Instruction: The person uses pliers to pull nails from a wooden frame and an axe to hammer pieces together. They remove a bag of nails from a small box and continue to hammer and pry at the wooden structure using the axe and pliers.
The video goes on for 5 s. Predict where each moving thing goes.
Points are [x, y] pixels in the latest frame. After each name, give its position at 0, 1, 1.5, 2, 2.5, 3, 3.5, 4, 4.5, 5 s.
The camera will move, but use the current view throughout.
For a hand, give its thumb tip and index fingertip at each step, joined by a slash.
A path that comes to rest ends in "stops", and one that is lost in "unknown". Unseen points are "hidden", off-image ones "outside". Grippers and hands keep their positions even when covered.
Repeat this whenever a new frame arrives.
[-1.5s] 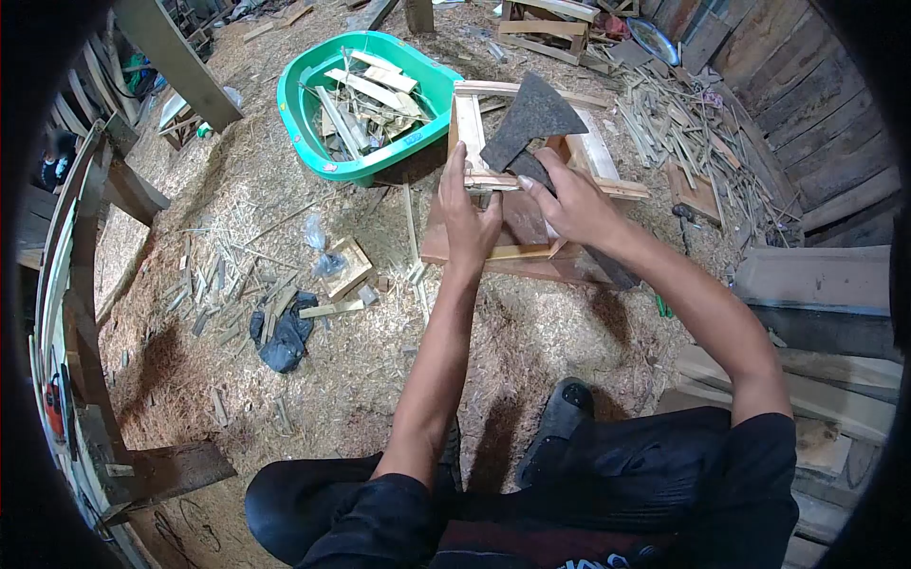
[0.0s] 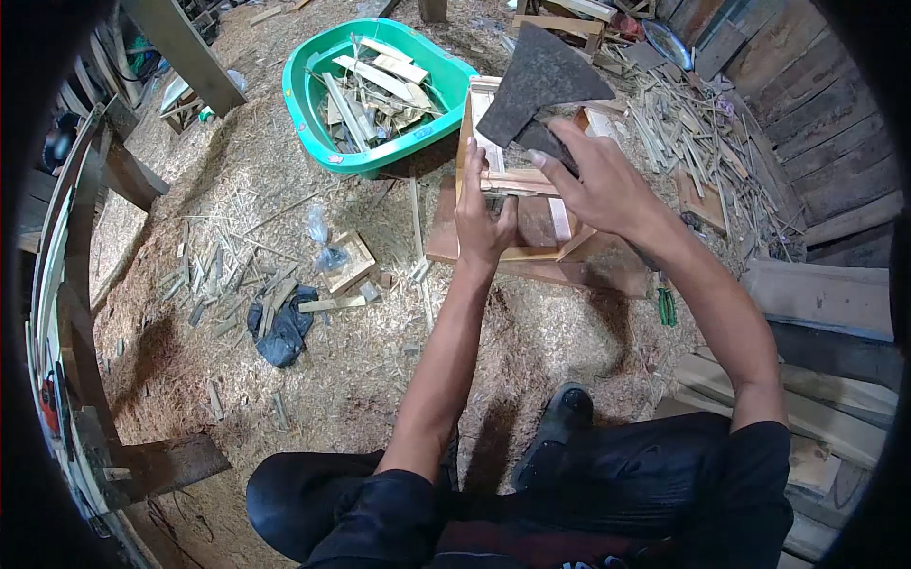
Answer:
axe with dark wooden handle: [552, 142] [548, 152] [554, 143] [546, 169] [557, 142] [555, 144] [549, 166] [562, 80] [506, 108] [562, 156]
two-tier wooden shelf frame: [532, 171] [531, 172] [530, 171] [534, 169] [531, 173] [536, 172] [538, 174] [558, 154] [566, 151] [560, 167]
right hand: [544, 160]/[547, 147] [541, 168]/[550, 152] [545, 158]/[549, 146] [542, 185]/[546, 167] [549, 153]/[555, 140] [545, 167]/[555, 150] [544, 180]/[547, 160] [541, 61]/[539, 61] [498, 130]/[489, 106] [560, 178]/[571, 180]

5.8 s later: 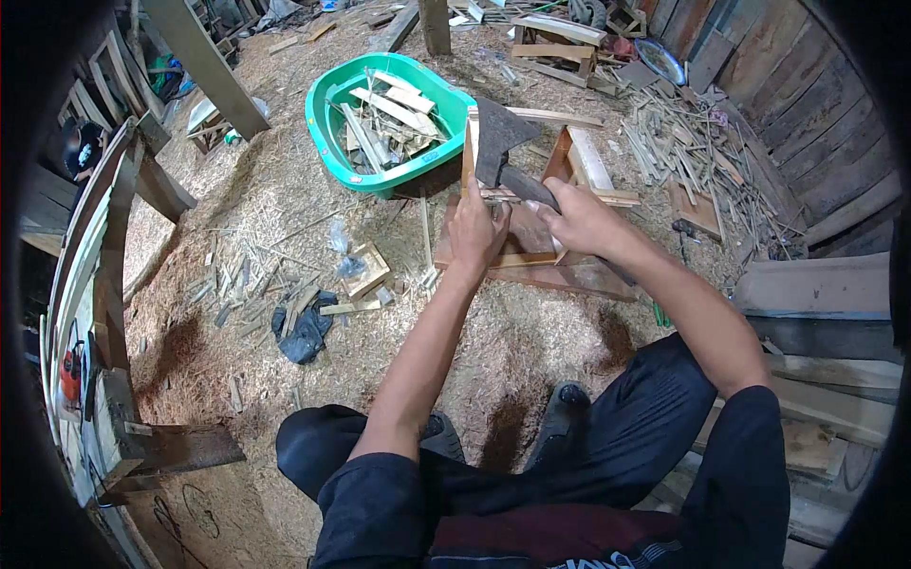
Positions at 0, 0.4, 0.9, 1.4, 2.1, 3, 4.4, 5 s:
axe with dark wooden handle: [530, 188] [532, 173] [525, 166] [518, 178] [520, 177] [525, 177] [535, 152] [532, 187]
left hand: [505, 204]/[467, 172] [505, 205]/[469, 172] [507, 205]/[470, 173] [506, 205]/[480, 180] [501, 211]/[474, 187] [498, 209]/[478, 192] stops
right hand: [535, 205]/[548, 200] [538, 192]/[552, 187] [521, 181]/[529, 173] [516, 190]/[526, 185] [515, 191]/[528, 189] [533, 195]/[544, 189] [533, 170]/[547, 170] [535, 199]/[550, 194]

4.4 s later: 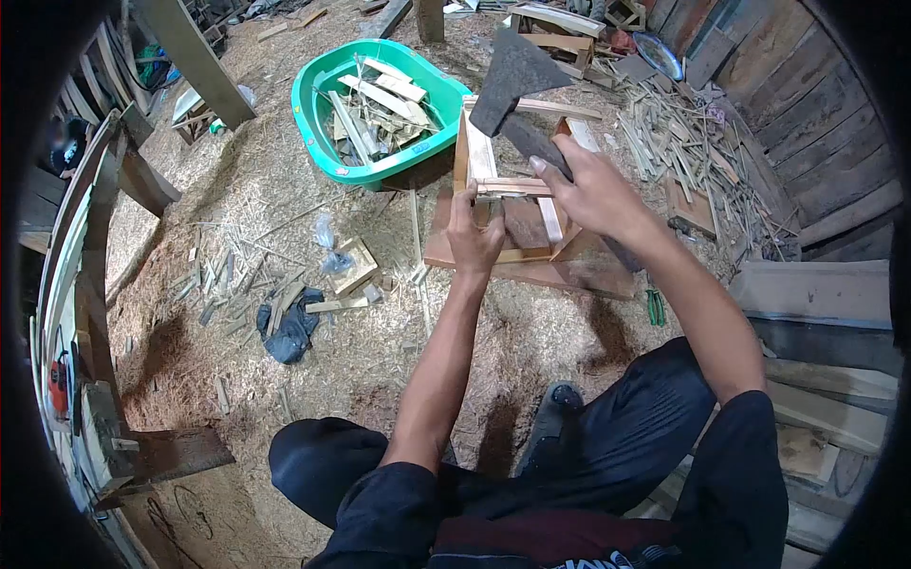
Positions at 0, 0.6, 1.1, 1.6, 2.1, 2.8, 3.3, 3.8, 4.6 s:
axe with dark wooden handle: [538, 148] [532, 185] [530, 181] [540, 170] [547, 168] [536, 172] [532, 174] [527, 182] [528, 184]
right hand: [536, 168]/[550, 167] [536, 199]/[551, 193] [536, 198]/[553, 193] [543, 189]/[557, 185] [541, 177]/[549, 181] [530, 179]/[541, 183] [533, 191]/[541, 181] [527, 195]/[541, 190] [533, 197]/[544, 189]

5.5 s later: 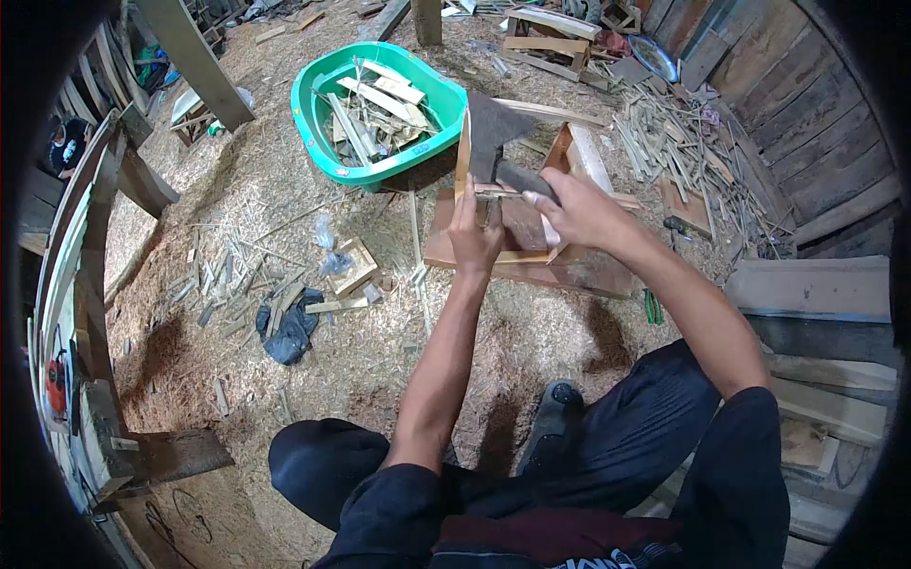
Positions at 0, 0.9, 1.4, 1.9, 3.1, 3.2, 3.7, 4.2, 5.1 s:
axe with dark wooden handle: [527, 181] [536, 175] [538, 155] [538, 145] [534, 185] [536, 183] [532, 192] [534, 193] [538, 158]
left hand: [497, 204]/[470, 171] [502, 201]/[469, 168] [499, 201]/[468, 166] [500, 203]/[470, 168] [502, 206]/[472, 170] [502, 206]/[472, 170] [503, 209]/[474, 174] [504, 208]/[475, 173] [506, 207]/[486, 183]
right hand: [532, 194]/[547, 193] [540, 192]/[550, 189] [536, 171]/[550, 171] [537, 166]/[551, 166] [541, 201]/[552, 191] [540, 198]/[554, 192] [534, 207]/[548, 198] [536, 203]/[549, 191] [534, 177]/[547, 169]

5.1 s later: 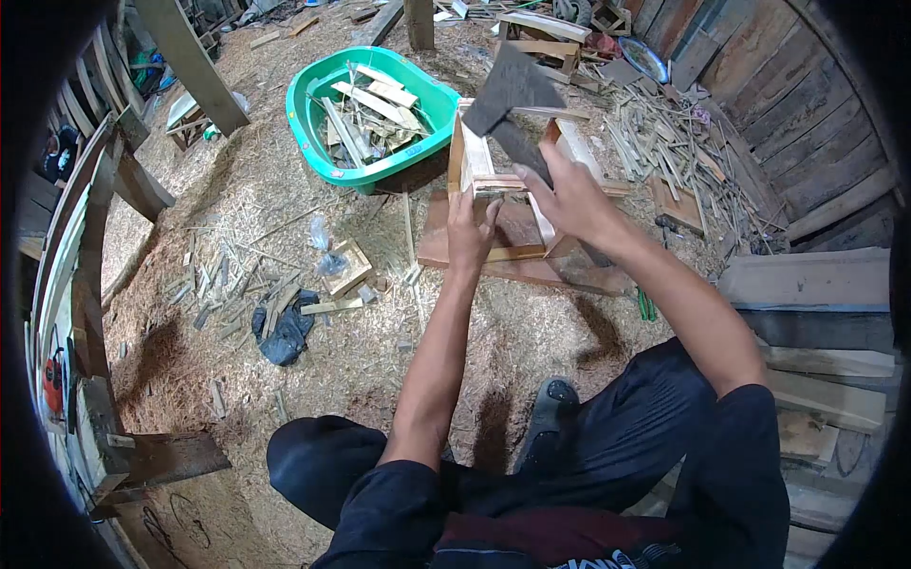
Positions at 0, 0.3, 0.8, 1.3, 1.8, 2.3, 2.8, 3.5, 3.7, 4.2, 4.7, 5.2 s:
axe with dark wooden handle: [527, 154] [519, 173] [525, 183] [603, 140] [610, 147] [639, 142] [674, 168] [633, 167] [635, 169] [628, 176] [644, 157] [631, 163]
two-tier wooden shelf frame: [518, 179] [519, 181] [517, 183] [516, 177] [528, 171] [537, 169] [576, 168] [548, 179] [529, 187] [532, 186] [538, 182] [531, 187]
left hand: [498, 204]/[478, 181] [499, 206]/[481, 183] [501, 203]/[484, 195] [543, 184]/[522, 184] [560, 186]/[556, 154] [489, 141]/[477, 135] [513, 102]/[524, 134] [489, 128]/[501, 143] [476, 137]/[483, 151] [448, 134]/[485, 145] [423, 78]/[482, 97] [475, 88]/[495, 105]
right hand: [523, 172]/[536, 165] [521, 192]/[535, 186] [515, 200]/[525, 202] [574, 137]/[581, 145] [577, 156]/[593, 149] [609, 141]/[616, 143] [657, 145]/[653, 154] [620, 144]/[621, 152] [615, 153]/[616, 160] [607, 157]/[605, 167] [631, 126]/[629, 133] [620, 129]/[616, 137]

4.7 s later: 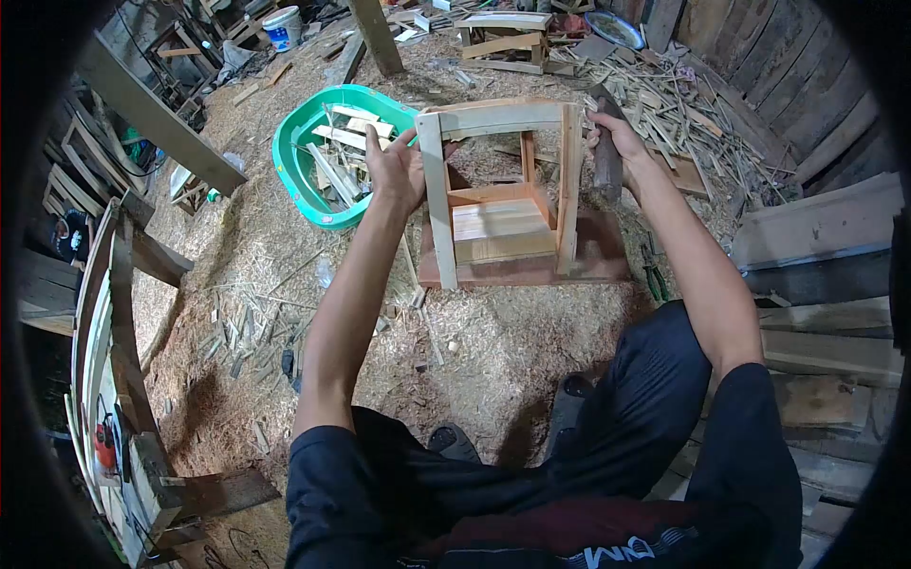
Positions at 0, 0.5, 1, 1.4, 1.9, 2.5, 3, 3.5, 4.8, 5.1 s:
axe with dark wooden handle: [608, 139] [595, 149] [604, 159] [611, 147] [600, 154] [597, 131] [587, 143] [611, 159] [634, 244] [634, 244]
two-tier wooden shelf frame: [501, 193] [497, 199] [496, 203] [504, 198] [511, 199] [452, 195] [477, 199] [490, 156] [527, 201] [527, 201]
left hand: [365, 125]/[429, 124] [413, 121]/[443, 129] [419, 175]/[445, 195] [410, 147]/[456, 169] [439, 155]/[456, 170] [518, 177]/[513, 166] [557, 216]/[558, 190] [423, 131]/[448, 132] [659, 258]/[659, 250] [645, 269]/[647, 261]
right hand: [586, 111]/[587, 118] [575, 117]/[575, 126] [577, 127]/[580, 139] [590, 116]/[591, 130] [579, 123]/[586, 136] [564, 121]/[572, 124] [550, 148]/[562, 136] [580, 118]/[584, 146] [656, 267]/[659, 260] [655, 274]/[661, 266]

